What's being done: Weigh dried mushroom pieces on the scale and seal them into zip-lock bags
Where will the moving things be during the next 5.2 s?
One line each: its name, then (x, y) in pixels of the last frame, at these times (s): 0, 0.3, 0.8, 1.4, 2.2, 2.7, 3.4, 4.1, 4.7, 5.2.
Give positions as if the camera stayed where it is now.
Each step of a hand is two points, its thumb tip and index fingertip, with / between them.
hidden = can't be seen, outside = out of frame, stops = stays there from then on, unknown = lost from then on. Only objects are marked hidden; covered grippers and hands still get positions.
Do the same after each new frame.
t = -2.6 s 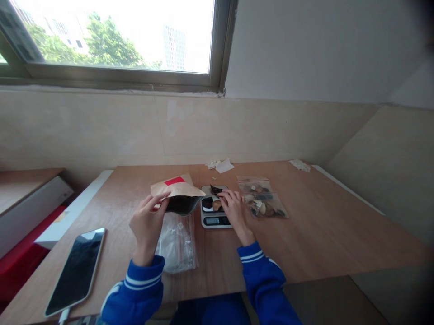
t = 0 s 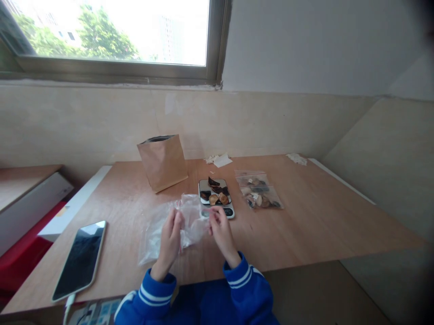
clear zip-lock bag: (190, 227) (184, 207) (191, 203) (192, 202) (191, 204) (192, 203) (190, 201) (189, 203) (185, 199) (207, 208)
handful of tan and dark dried mushroom pieces: (216, 199) (216, 199) (219, 194) (225, 188) (197, 198) (194, 204) (192, 205) (192, 206) (188, 199) (211, 212)
dark dried mushroom pieces: (214, 182) (214, 182) (214, 182) (214, 182) (214, 182) (214, 182) (210, 187) (200, 186) (182, 192) (195, 213)
left hand: (183, 213)/(182, 224) (172, 199)/(171, 211) (183, 193)/(183, 201) (185, 193)/(185, 203) (188, 193)/(190, 202) (185, 192)/(187, 201) (182, 192)/(184, 204) (181, 193)/(184, 203) (171, 193)/(175, 204) (182, 201)/(179, 193)
right hand: (208, 212)/(208, 212) (217, 198)/(223, 191) (215, 194)/(218, 189) (227, 181)/(227, 186) (194, 188)/(196, 195) (195, 172)/(190, 182) (215, 189)/(208, 184) (198, 188)/(195, 190) (196, 202)/(200, 190) (223, 199)/(215, 197)

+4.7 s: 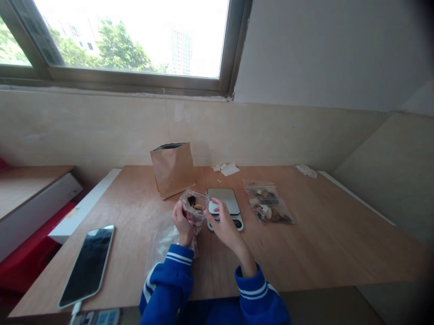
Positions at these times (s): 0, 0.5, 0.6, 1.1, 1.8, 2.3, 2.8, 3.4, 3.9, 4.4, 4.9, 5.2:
clear zip-lock bag: (195, 208) (219, 219) (220, 222) (218, 230) (222, 235) (221, 235) (224, 235) (223, 236) (223, 236) (222, 237) (222, 239) (223, 240)
handful of tan and dark dried mushroom pieces: (198, 209) (223, 224) (224, 227) (223, 235) (225, 239) (224, 239) (228, 240) (227, 240) (226, 240) (226, 241) (226, 243) (226, 245)
dark dried mushroom pieces: (192, 200) (206, 223) (207, 227) (203, 239) (208, 242) (206, 240) (210, 243) (210, 243) (208, 244) (208, 244) stops
left hand: (180, 201)/(184, 213) (193, 210)/(189, 202) (200, 210)/(204, 207) (196, 210)/(200, 220) (204, 217)/(203, 223) (202, 217)/(202, 220) (204, 220)/(204, 221) (203, 222)/(205, 222) (205, 221)/(206, 222) (208, 223)/(207, 223) (211, 226)/(210, 224) (212, 226)/(211, 225)
right hand: (206, 212)/(210, 199) (235, 211)/(225, 208) (238, 212)/(226, 210) (235, 219)/(225, 217) (244, 220)/(234, 224) (240, 222)/(236, 223) (246, 223)/(241, 220) (243, 223)/(240, 220) (241, 223)/(238, 220) (240, 223)/(237, 220) (235, 225)/(233, 223) (235, 225)/(233, 224)

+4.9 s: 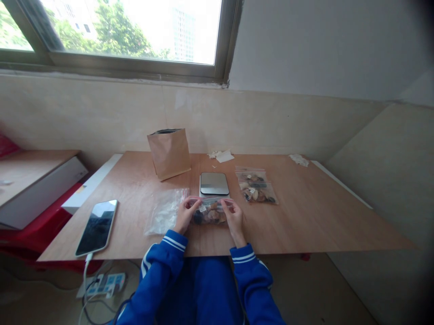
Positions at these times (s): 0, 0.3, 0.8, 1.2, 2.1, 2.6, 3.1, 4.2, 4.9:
brown paper pouch with red label: (170, 153) (170, 153) (170, 153) (170, 153) (170, 153) (170, 153) (170, 153) (177, 162) (180, 183)
clear zip-lock bag: (210, 211) (210, 213) (210, 214) (209, 214) (212, 210) (215, 207) (228, 212) (264, 201) (264, 201)
handful of tan and dark dried mushroom pieces: (213, 215) (213, 216) (212, 217) (211, 217) (212, 213) (216, 210) (234, 219) (265, 203) (265, 203)
dark dried mushroom pieces: (198, 218) (198, 218) hidden hidden hidden hidden (216, 221) hidden hidden
left hand: (201, 201)/(201, 200) (202, 201)/(202, 201) (205, 203)/(205, 204) (204, 203)/(204, 203) (212, 206)/(213, 205) (211, 200)/(215, 202) (205, 193)/(222, 195) (165, 154)/(157, 152) (170, 198)/(171, 192)
right hand: (223, 201)/(222, 201) (223, 201)/(221, 201) (219, 203)/(217, 203) (215, 204)/(214, 204) (216, 203)/(214, 207) (218, 198)/(216, 203) (245, 199)/(239, 203) (234, 195)/(236, 182) (179, 200)/(173, 196)

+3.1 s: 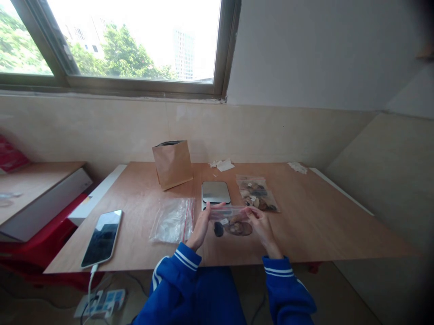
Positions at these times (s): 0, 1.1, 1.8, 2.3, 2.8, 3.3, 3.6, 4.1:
brown paper pouch with red label: (173, 164) (181, 172) (183, 192) (183, 193) (186, 192) (183, 188) (184, 186) (185, 182)
clear zip-lock bag: (230, 221) (265, 210) stops
handful of tan and dark dried mushroom pieces: (237, 227) (267, 212) stops
handful of brown dried mushroom pieces: hidden hidden hidden hidden hidden hidden (193, 190) (216, 181)
left hand: (208, 202)/(224, 203) (169, 165)/(162, 163) (174, 208)/(175, 201) (176, 210)/(178, 205) (179, 207)/(181, 203) (176, 196)/(175, 192) (176, 190)/(176, 187) (172, 178)/(171, 176)
right hand: (246, 208)/(241, 211) (235, 203)/(237, 191) (182, 209)/(176, 205) unknown

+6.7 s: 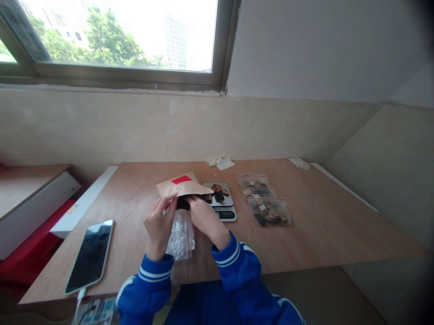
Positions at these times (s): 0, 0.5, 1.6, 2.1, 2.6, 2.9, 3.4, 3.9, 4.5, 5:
small bunch of dark dried mushroom pieces: hidden hidden hidden hidden hidden (194, 210) (225, 209) (230, 202) (226, 182) (223, 176)
left hand: (176, 200)/(176, 195) (178, 204)/(177, 200) (179, 202)/(178, 197) (179, 209)/(177, 204) (182, 209)/(181, 205) (181, 205)/(179, 202) (175, 199)/(173, 197) stops

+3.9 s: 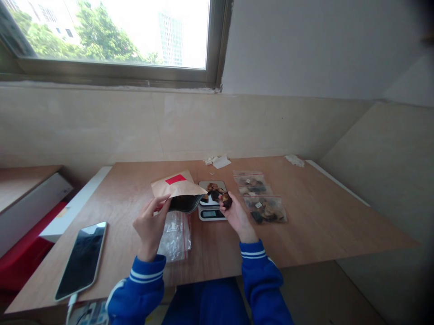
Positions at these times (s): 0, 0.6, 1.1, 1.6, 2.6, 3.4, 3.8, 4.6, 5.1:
brown paper pouch with red label: (179, 190) (179, 189) (178, 188) (178, 186) (178, 190) (171, 177) (169, 166) stops
clear zip-lock bag: (174, 238) (174, 238) (174, 238) (174, 238) (174, 238) (174, 238) (174, 238) (171, 226) (183, 208)
small bunch of dark dried mushroom pieces: (226, 200) (222, 180) (219, 174) (205, 182) hidden hidden hidden hidden hidden
left hand: (169, 200)/(167, 197) (169, 199)/(166, 196) (168, 199)/(165, 196) (166, 192)/(163, 193) (166, 205)/(163, 211) (154, 167)/(149, 168) (157, 179)/(152, 177) (190, 218)/(192, 224) (171, 196)/(175, 204)
right hand: (227, 191)/(224, 194) (218, 181)/(220, 180) (216, 175)/(217, 170) (207, 180)/(199, 181) unknown

